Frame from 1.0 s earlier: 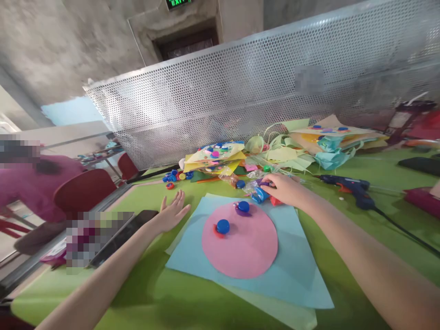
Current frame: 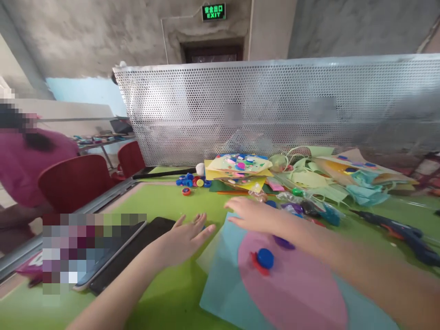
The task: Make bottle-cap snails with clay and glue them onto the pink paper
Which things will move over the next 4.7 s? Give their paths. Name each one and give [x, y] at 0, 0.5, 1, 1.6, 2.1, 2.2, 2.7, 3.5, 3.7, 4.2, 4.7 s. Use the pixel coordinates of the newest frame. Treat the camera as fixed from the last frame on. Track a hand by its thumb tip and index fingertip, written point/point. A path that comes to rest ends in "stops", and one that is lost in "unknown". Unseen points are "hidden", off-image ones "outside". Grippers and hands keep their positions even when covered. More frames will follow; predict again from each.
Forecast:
yellow bottle cap: [200, 182] [199, 188] [197, 196] [247, 232] [250, 252] [249, 248] [254, 257] [262, 281] [261, 284] [259, 278] [261, 275]
left hand: [204, 234]/[212, 222] [203, 239]/[200, 215] [204, 236]/[202, 214] [237, 245]/[232, 248] [244, 247]/[236, 258] [246, 251]/[238, 262] [246, 248]/[240, 262] [272, 298]/[258, 283] [273, 303]/[258, 285] [269, 296]/[261, 283] [272, 299]/[259, 281]
right hand: [228, 219]/[225, 210] [190, 186]/[193, 182] [194, 202]/[192, 187] [256, 229]/[241, 222] [247, 261]/[232, 236] [251, 254]/[234, 233] [255, 251]/[235, 237] [266, 282]/[242, 255] [269, 282]/[244, 253] [271, 273]/[244, 254] [265, 266]/[241, 246]

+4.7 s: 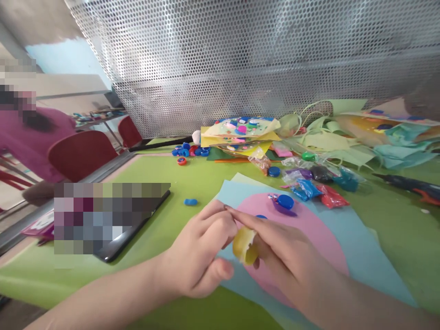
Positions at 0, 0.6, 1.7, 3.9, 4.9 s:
yellow bottle cap: [245, 246] [242, 247] [254, 245] hidden [259, 258]
left hand: [248, 281]/[240, 253] [242, 251]/[238, 252] [239, 237]/[235, 261] [216, 214]/[223, 225] unknown
right hand: [252, 235]/[226, 214] [251, 248]/[232, 220] [254, 235]/[246, 245] unknown

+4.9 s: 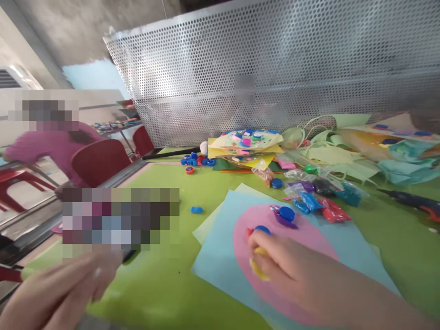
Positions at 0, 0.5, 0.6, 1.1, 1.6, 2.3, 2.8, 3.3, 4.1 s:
yellow bottle cap: [259, 266] [253, 298] [253, 295] [259, 276] [265, 255] hidden hidden outside hidden
light blue clay roll: [197, 210] [197, 210] [197, 210] [197, 210] [194, 202] [229, 219] [213, 217] [213, 201] hidden
right hand: [256, 254]/[263, 274] [253, 286]/[263, 306] [252, 291]/[264, 304] [270, 310]/outside [255, 253]/[240, 262] [262, 250]/[265, 279] unknown

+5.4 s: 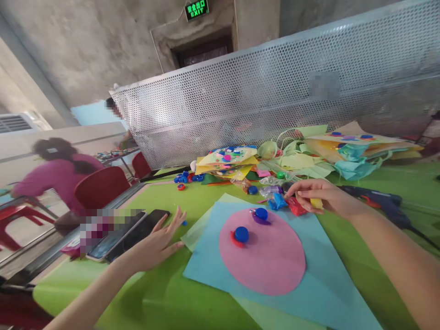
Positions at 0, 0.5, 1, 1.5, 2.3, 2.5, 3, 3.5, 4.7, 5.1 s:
yellow bottle cap: [316, 203] [313, 203] [312, 210] [311, 216] [311, 217] [309, 219] [311, 218] [294, 220] [335, 204] [335, 204]
light blue clay roll: [184, 223] [184, 224] [183, 225] [196, 205] [192, 211] [190, 213] [191, 216] [191, 219] hidden [185, 215]
dark blue hot glue gun: [377, 201] [377, 201] [377, 201] [377, 201] [377, 201] [377, 201] [377, 201] [377, 201] [366, 191] [378, 175]
left hand: [183, 238]/[184, 207] [209, 201]/[210, 192] [184, 238]/[187, 217] [187, 199]/[189, 189] [207, 212]/[208, 200] [183, 236]/[185, 214] [205, 213]/[203, 199] [191, 223]/[196, 207] [196, 200]/[199, 193] [282, 220]/[286, 210]
right hand: [297, 195]/[289, 197] [295, 196]/[288, 200] [297, 220]/[313, 225] [291, 212]/[291, 218] [290, 212]/[289, 217] [288, 215]/[287, 219] [288, 213]/[287, 218] [291, 229]/[279, 226] [365, 193]/[368, 192] [360, 182]/[360, 183]

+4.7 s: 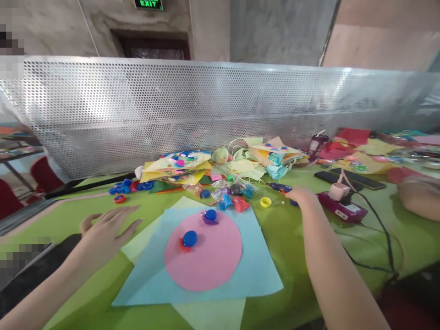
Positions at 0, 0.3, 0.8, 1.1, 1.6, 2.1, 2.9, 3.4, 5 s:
yellow bottle cap: [265, 202] [265, 202] [265, 202] [262, 206] [254, 213] [159, 224] [157, 222] [161, 225] [161, 224]
dark blue hot glue gun: [283, 189] [287, 177] [282, 162] [286, 161] [277, 161] [206, 175] [222, 212] [223, 217] [211, 223]
left hand: [137, 215]/[143, 206] [227, 221]/[230, 211] [259, 206]/[258, 197] [264, 203]/[263, 194] [257, 217]/[257, 213] [164, 206]/[168, 214] [160, 226]/[131, 191] [165, 232]/[132, 196] [163, 230]/[129, 199]
right hand: [282, 190]/[284, 190] [279, 183]/[279, 183] [276, 167]/[273, 169] [278, 165]/[275, 168] [269, 174]/[271, 173] [208, 191]/[208, 192] [211, 225]/[207, 225] [212, 230]/[210, 222] [210, 236]/[206, 219]

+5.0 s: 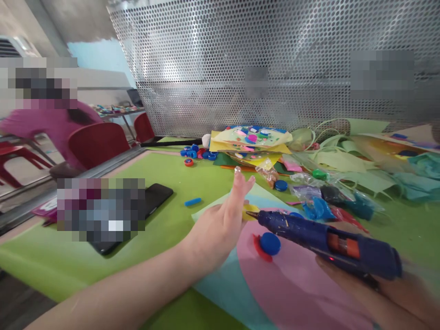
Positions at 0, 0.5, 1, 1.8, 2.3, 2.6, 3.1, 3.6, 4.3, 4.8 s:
yellow bottle cap: [250, 213] [247, 211] [250, 209] [248, 208] [235, 190] [244, 200] [264, 232] [282, 197] [284, 216] [293, 235]
light blue clay roll: [193, 202] [193, 202] [193, 202] [193, 202] [193, 202] [193, 202] [193, 202] [200, 198] [211, 192] [266, 214]
dark blue hot glue gun: [330, 243] [351, 244] [357, 226] [365, 224] [434, 170] outside outside stops
left hand: [243, 216]/[226, 169] [250, 217]/[214, 159] [255, 216]/[209, 151] [255, 214]/[205, 147] [242, 194]/[191, 136] [253, 204]/[203, 147] [277, 241]/[222, 156] [221, 202]/[208, 157] [214, 188]/[209, 171] [265, 206]/[253, 178]
right hand: [321, 262]/[311, 228] [332, 255]/[324, 227] [329, 245]/[316, 232] [329, 244]/[320, 230] [388, 197]/[396, 201] outside [269, 243]/[265, 221] [285, 204]/[282, 194] [291, 222]/[283, 210] [298, 244]/[296, 232]

